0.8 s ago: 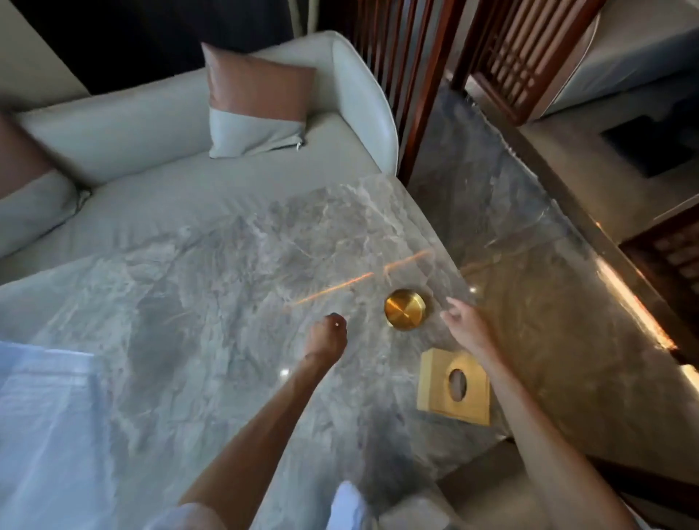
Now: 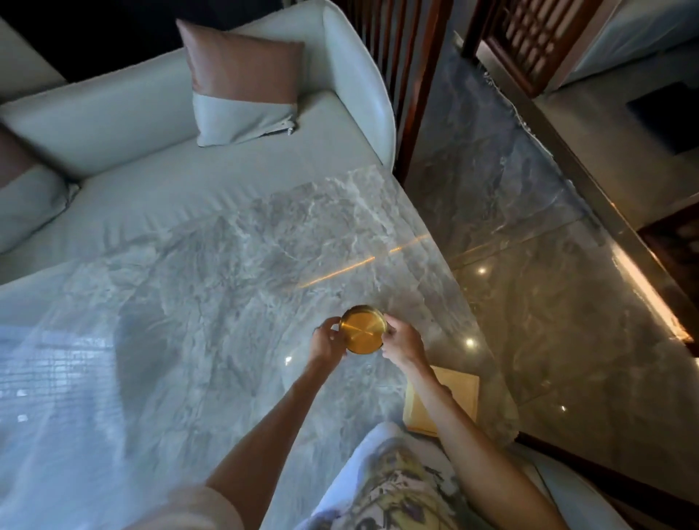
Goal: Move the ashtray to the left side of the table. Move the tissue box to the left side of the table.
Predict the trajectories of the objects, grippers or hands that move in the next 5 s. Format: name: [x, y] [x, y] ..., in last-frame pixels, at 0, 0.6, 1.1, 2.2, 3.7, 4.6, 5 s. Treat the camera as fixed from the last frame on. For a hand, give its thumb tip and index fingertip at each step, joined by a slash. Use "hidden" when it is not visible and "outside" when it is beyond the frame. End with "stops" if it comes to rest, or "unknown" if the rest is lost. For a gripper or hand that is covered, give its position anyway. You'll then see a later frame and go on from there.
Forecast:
round gold ashtray: [363, 329] [145, 502] outside outside outside stops
left hand: [336, 337]/[342, 324] outside/[117, 504] outside outside outside [277, 498]/[273, 487] [392, 412]/[384, 402]
right hand: [386, 334]/[381, 316] [166, 501]/[166, 468] outside outside outside/[94, 515] outside/[416, 526] [494, 422]/[495, 413]

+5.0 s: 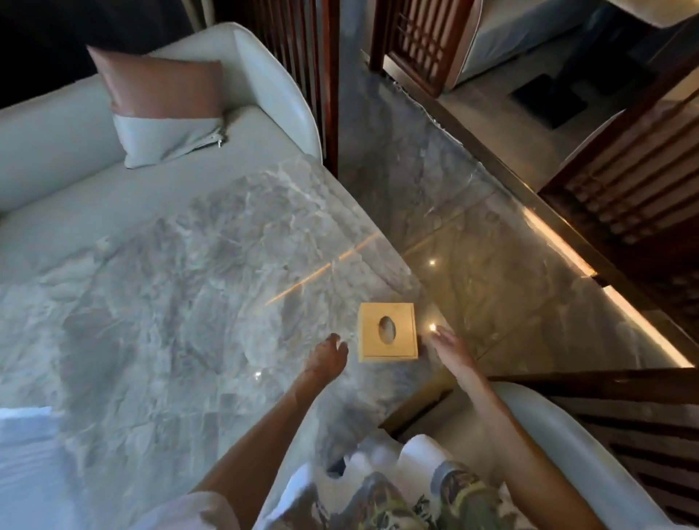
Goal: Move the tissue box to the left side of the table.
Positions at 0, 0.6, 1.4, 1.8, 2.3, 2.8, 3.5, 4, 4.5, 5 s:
yellow wooden tissue box: [388, 331] [380, 337] [101, 518] outside outside outside outside outside outside outside
left hand: [343, 344]/[337, 342] [361, 345]/[366, 326] outside outside outside outside outside outside outside outside
right hand: [428, 332]/[431, 330] [395, 321]/[399, 325] [74, 522]/[101, 498] outside outside outside outside outside outside outside

